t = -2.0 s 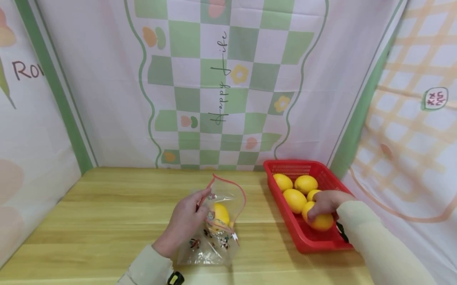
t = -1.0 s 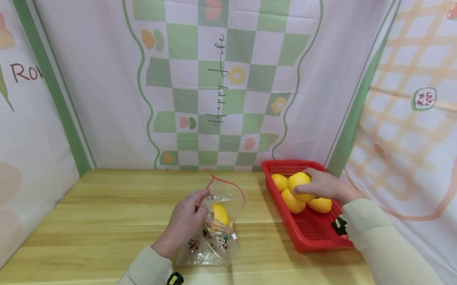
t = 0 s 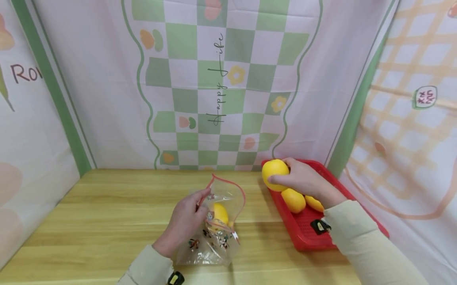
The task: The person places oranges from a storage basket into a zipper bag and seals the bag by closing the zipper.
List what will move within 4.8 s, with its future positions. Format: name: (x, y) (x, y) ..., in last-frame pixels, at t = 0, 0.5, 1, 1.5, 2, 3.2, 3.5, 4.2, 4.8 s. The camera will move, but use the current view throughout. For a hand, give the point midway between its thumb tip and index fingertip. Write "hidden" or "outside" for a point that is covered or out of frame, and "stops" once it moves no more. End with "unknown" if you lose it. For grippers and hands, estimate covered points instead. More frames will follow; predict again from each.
yellow-orange citrus fruit: (276, 175) (262, 176) (250, 176) (240, 179) (235, 182) (231, 193) (226, 206) stops
right hand: (283, 172) (270, 175) (258, 175) (248, 177) (244, 181) (239, 194) (239, 196) (245, 189) (249, 178)

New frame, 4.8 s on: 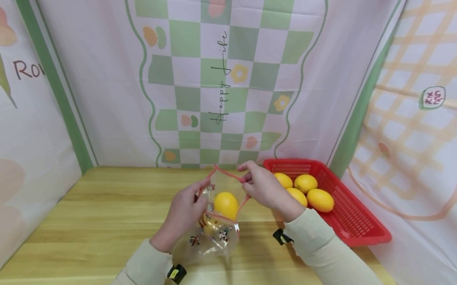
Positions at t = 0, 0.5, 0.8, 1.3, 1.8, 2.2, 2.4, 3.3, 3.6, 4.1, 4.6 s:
yellow-orange citrus fruit: (226, 207) (227, 219) (227, 224) (225, 228) (224, 230) stops
right hand: (250, 178) (253, 171) (253, 170) (254, 176) (253, 180) (250, 178) (252, 174) (277, 157) (284, 157) (292, 158) (294, 164)

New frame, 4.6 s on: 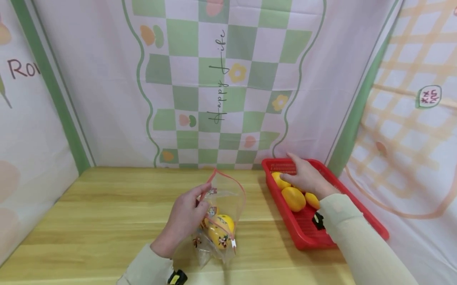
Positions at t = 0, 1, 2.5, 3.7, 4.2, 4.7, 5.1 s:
yellow-orange citrus fruit: (293, 199) (293, 199) (293, 202) hidden (293, 200) (294, 189) (291, 182)
right hand: (292, 163) (292, 177) (292, 199) unknown

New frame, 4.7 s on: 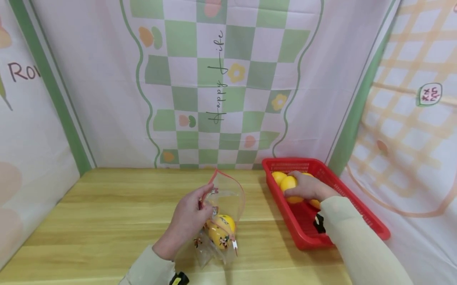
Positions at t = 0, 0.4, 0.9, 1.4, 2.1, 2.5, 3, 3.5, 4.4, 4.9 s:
yellow-orange citrus fruit: (292, 189) (289, 181) (283, 175) (274, 170) (258, 167) (249, 168) (237, 175) (229, 181) (227, 184) (227, 185)
right hand: (295, 185) (293, 177) (288, 169) (279, 165) (263, 162) (254, 162) (241, 170) (234, 179) (234, 183) (234, 184)

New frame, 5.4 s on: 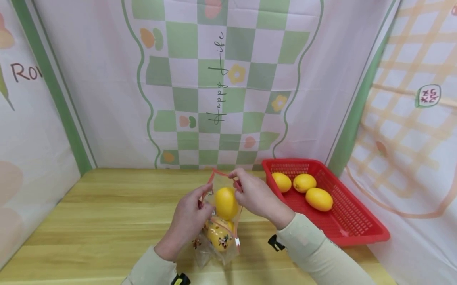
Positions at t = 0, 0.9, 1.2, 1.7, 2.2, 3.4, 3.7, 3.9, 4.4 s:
right hand: (242, 184) (246, 174) (246, 173) (245, 174) (251, 167) (297, 156) (306, 160) (310, 164) (315, 175)

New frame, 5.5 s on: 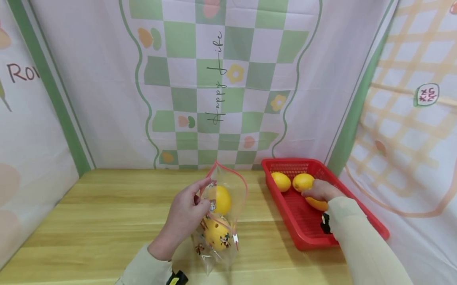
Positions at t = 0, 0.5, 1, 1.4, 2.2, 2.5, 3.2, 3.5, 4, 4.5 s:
yellow-orange citrus fruit: (318, 200) (317, 200) (315, 201) (314, 203) (311, 207) (310, 207) (305, 199) (300, 190) (288, 176) (277, 168)

